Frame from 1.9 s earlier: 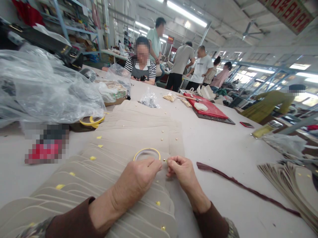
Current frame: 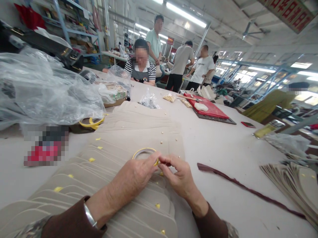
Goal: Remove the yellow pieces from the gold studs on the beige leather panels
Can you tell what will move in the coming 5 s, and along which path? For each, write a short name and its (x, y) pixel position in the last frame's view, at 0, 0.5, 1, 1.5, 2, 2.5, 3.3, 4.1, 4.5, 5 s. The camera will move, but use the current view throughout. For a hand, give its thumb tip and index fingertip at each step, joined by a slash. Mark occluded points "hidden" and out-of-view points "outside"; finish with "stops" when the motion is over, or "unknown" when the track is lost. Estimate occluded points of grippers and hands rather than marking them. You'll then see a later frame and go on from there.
yellow tape roll: (146, 157) (143, 158) (141, 152) (140, 152) (140, 154) (143, 155) (141, 156) (139, 154) stops
left hand: (154, 167)/(160, 156) (154, 166)/(153, 171) (151, 164)/(152, 168) (148, 164)/(150, 166) (148, 166)/(150, 168) (152, 163)/(158, 155) (148, 165)/(153, 170) (147, 167)/(150, 169) stops
right hand: (162, 165)/(157, 163) (161, 166)/(158, 170) (164, 159)/(165, 162) (162, 162)/(161, 166) (163, 163)/(162, 166) (163, 166)/(162, 169) (160, 166)/(156, 168) (161, 157)/(159, 161) stops

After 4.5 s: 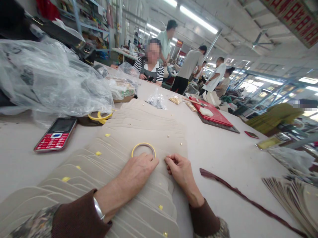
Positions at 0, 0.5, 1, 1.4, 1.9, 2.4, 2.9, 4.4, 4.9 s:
left hand: (151, 166)/(153, 168) (151, 165)/(153, 168) (151, 165)/(154, 169) (153, 163)/(153, 168) (158, 162)/(163, 152) (156, 164)/(156, 169) (153, 161)/(154, 164) unknown
right hand: (167, 158)/(165, 162) (166, 158)/(164, 162) (167, 159)/(164, 162) (165, 165)/(162, 169) (165, 164)/(160, 161) (165, 165)/(162, 168) (170, 160)/(169, 164) (164, 164)/(161, 163) (163, 164)/(159, 166)

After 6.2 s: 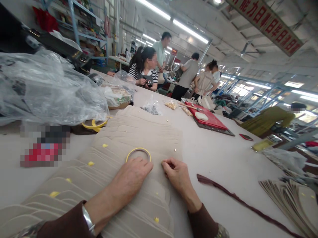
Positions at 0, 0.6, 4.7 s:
yellow tape roll: (138, 157) (139, 157) outside

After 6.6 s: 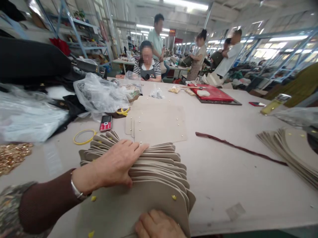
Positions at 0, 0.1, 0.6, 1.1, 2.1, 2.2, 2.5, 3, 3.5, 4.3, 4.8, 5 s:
stack of beige leather panels: (137, 185) (138, 183) (137, 180) (137, 173) (126, 177) (127, 178) (129, 176) (128, 190) (150, 172) (146, 168) (144, 165) (144, 164)
left hand: (131, 178)/(148, 147) (132, 177)/(148, 145) (135, 177)/(151, 142) (135, 173)/(152, 138) (133, 163)/(145, 130) (133, 163)/(145, 130) (134, 165)/(146, 131) (117, 187)/(148, 157) (151, 165)/(172, 145) (161, 170)/(171, 144) (157, 168)/(170, 144) (156, 167)/(169, 143)
right hand: (140, 227)/(144, 226) (138, 229)/(142, 227) (140, 237)/(139, 227) (138, 214)/(140, 208) (166, 175)/(177, 149) (168, 175)/(180, 150) (142, 225)/(139, 225) unknown

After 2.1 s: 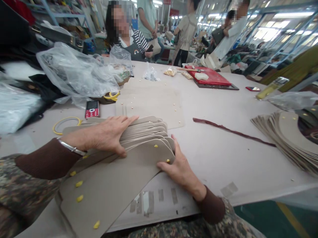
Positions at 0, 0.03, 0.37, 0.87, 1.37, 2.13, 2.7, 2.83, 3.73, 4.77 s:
stack of beige leather panels: (119, 169) (120, 169) (122, 167) (121, 183) (146, 162) (141, 159) (139, 155) (138, 154) (134, 157) (137, 156)
left hand: (126, 153)/(138, 117) (126, 153)/(138, 117) (128, 155)/(140, 118) (108, 180)/(143, 146) (147, 155)/(169, 132) (158, 159)/(168, 131) (153, 157)/(168, 132) (153, 156)/(167, 131) (159, 157)/(169, 131) (160, 156)/(167, 136)
right hand: (163, 164)/(175, 136) (165, 164)/(178, 138) (139, 213)/(136, 213) unknown

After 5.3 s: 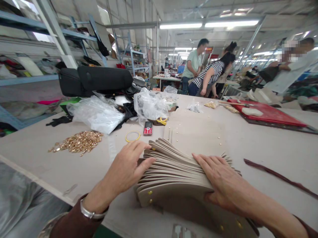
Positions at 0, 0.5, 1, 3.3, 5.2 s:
stack of beige leather panels: (188, 178) (188, 178) (186, 176) outside outside
left hand: (153, 158)/(152, 151) (153, 162)/(153, 149) (151, 162)/(148, 146) outside unknown
right hand: (211, 190)/(192, 157) (210, 189)/(192, 156) (209, 188)/(193, 157) outside outside

